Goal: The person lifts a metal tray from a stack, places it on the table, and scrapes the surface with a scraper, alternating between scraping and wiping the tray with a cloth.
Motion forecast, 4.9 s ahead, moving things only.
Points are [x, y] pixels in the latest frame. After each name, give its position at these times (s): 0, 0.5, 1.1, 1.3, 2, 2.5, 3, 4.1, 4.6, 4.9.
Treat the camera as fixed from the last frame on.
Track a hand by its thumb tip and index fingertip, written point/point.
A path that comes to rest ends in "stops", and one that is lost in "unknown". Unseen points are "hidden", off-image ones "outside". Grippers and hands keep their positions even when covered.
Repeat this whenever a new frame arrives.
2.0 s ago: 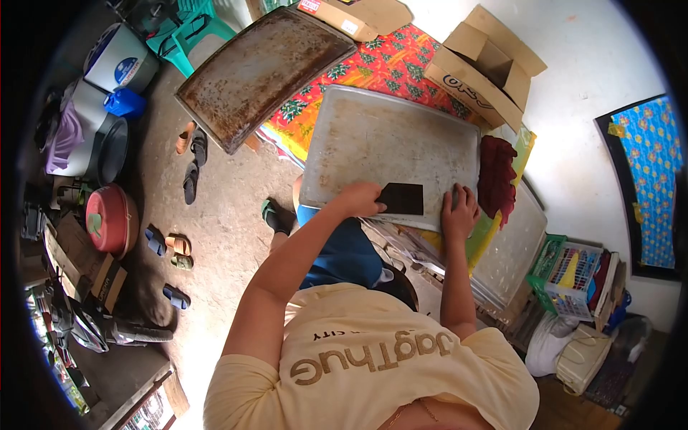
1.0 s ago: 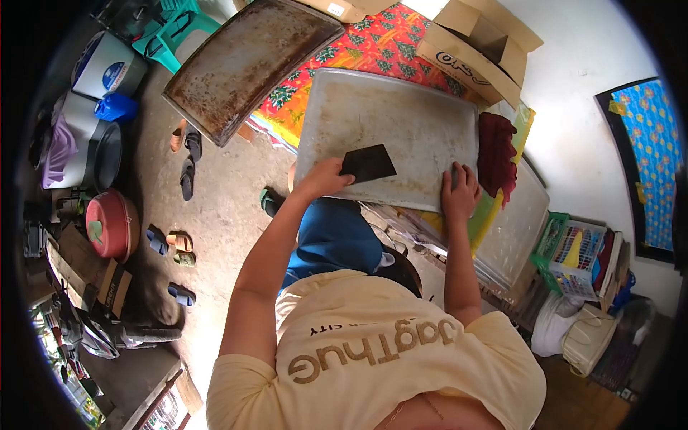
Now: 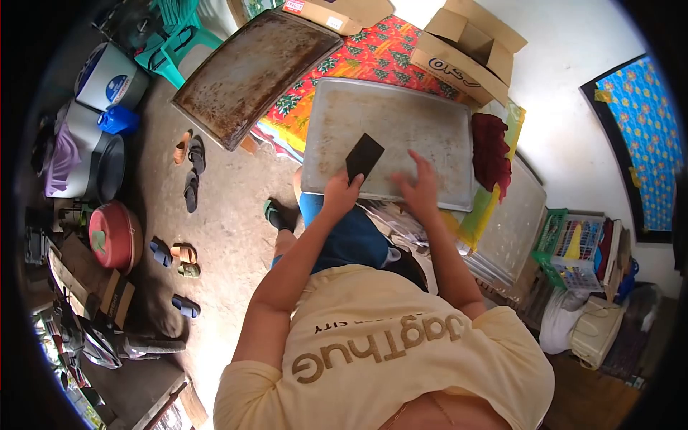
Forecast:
silver metal baking tray: [388, 141] [387, 142] [390, 142] [390, 142] [386, 140] [383, 137] [379, 129] [393, 136] [393, 139] [389, 141]
dark flat rectangular scraper: [363, 158] [387, 167] [356, 151] [342, 150] [343, 144] [354, 146] [357, 136] [357, 133] [352, 144] [341, 158]
left hand: [360, 175]/[356, 169] [376, 198]/[376, 172] [319, 182]/[299, 165] [319, 181]/[302, 166] [318, 180]/[303, 166] [319, 175]/[303, 165] [316, 164]/[302, 152] [317, 161]/[301, 141] [319, 177]/[303, 158] [323, 190]/[306, 171]
right hand: [397, 175]/[412, 153] [395, 166]/[402, 150] [358, 148]/[351, 138] [337, 159]/[337, 146] [334, 158]/[333, 145] [339, 146]/[350, 128] [340, 135]/[356, 115] [341, 135]/[359, 120] [337, 154]/[349, 133] [331, 170]/[338, 149]

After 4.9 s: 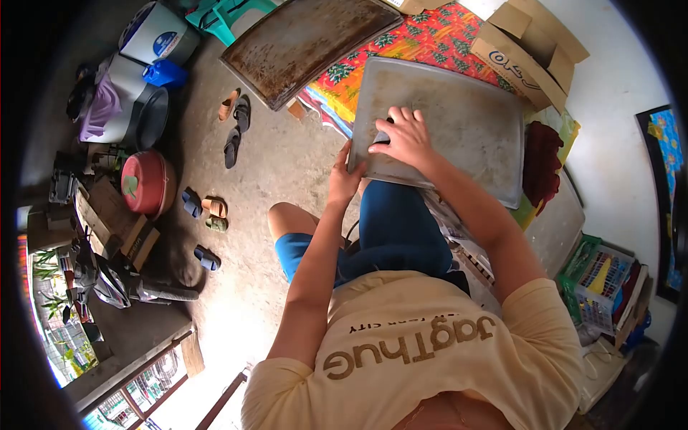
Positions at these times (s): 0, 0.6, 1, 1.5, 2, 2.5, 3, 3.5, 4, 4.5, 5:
dark flat rectangular scraper: [388, 134] [389, 130] [387, 139] [407, 105] [400, 94] [444, 99] [454, 83] [397, 87] [399, 90] [393, 129] [399, 131]
right hand: [376, 145]/[386, 125] [375, 147]/[380, 126] [376, 154]/[380, 132] [388, 114]/[400, 97] [380, 106]/[392, 89] [427, 101]/[446, 92] [434, 82]/[452, 72] [383, 93]/[396, 79] [382, 97]/[393, 82] [373, 142]/[380, 125] [375, 146]/[383, 127]

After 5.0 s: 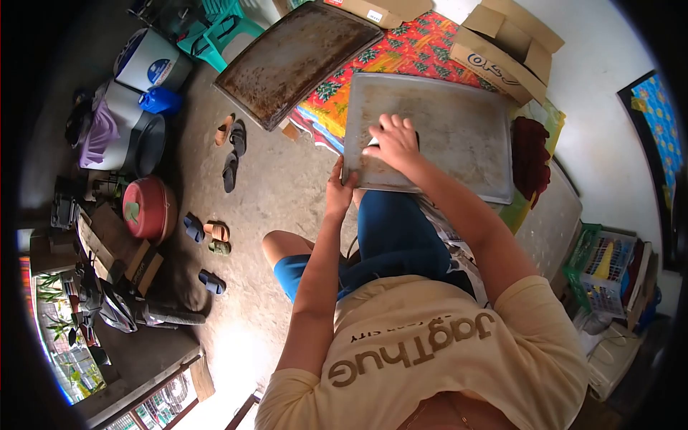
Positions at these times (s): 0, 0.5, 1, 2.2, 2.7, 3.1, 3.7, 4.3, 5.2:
dark flat rectangular scraper: [387, 141] [406, 154] [397, 164] [464, 137] [485, 141] [493, 131] [491, 106] [443, 138] [458, 164]
right hand: [365, 157]/[371, 138] [386, 163]/[392, 146] [378, 176]/[382, 156] [445, 143]/[455, 130] [472, 137]/[486, 128] [475, 131]/[488, 124] [478, 102]/[493, 96] [425, 146]/[435, 131] [437, 175]/[443, 157]

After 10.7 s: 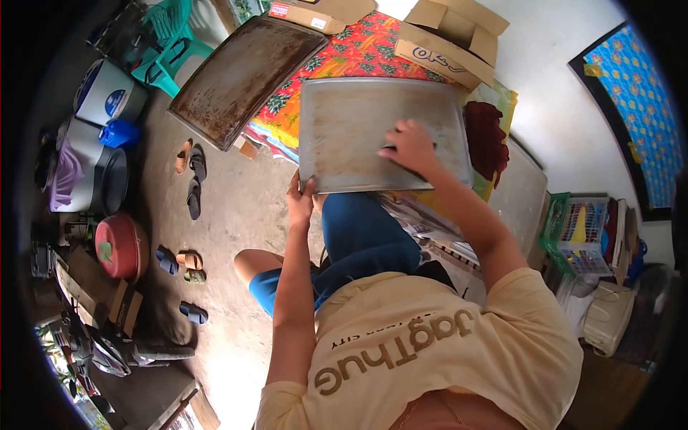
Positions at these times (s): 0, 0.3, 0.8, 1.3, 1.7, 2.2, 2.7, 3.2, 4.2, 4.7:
dark flat rectangular scraper: [406, 148] [438, 158] [422, 160] [422, 161] [430, 158] [465, 156] [457, 153] [457, 156] [457, 145] [448, 138]
right hand: [388, 158]/[394, 143] [420, 165]/[428, 151] [404, 170]/[409, 157] [405, 171]/[409, 158] [410, 163]/[416, 151] [458, 141]/[469, 135] [448, 139]/[456, 130] [447, 139]/[457, 132] [446, 127]/[456, 123] [438, 120]/[448, 115]

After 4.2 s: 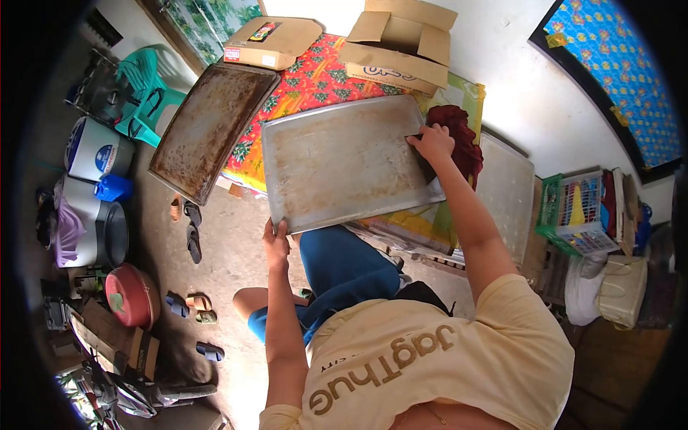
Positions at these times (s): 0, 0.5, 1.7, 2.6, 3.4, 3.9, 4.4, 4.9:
dark flat rectangular scraper: [424, 157] [413, 152] [405, 179] [389, 197] [358, 184] [360, 185] [355, 183] [355, 182]
left hand: [284, 220]/[277, 215] [283, 220]/[273, 215] [279, 214]/[266, 201] [370, 220]/[376, 188] [347, 192]/[345, 192] stops
right hand: [408, 142]/[419, 134] [398, 136]/[410, 128] [390, 190]/[392, 178] [397, 180]/[394, 182] [413, 194]/[423, 176] stops

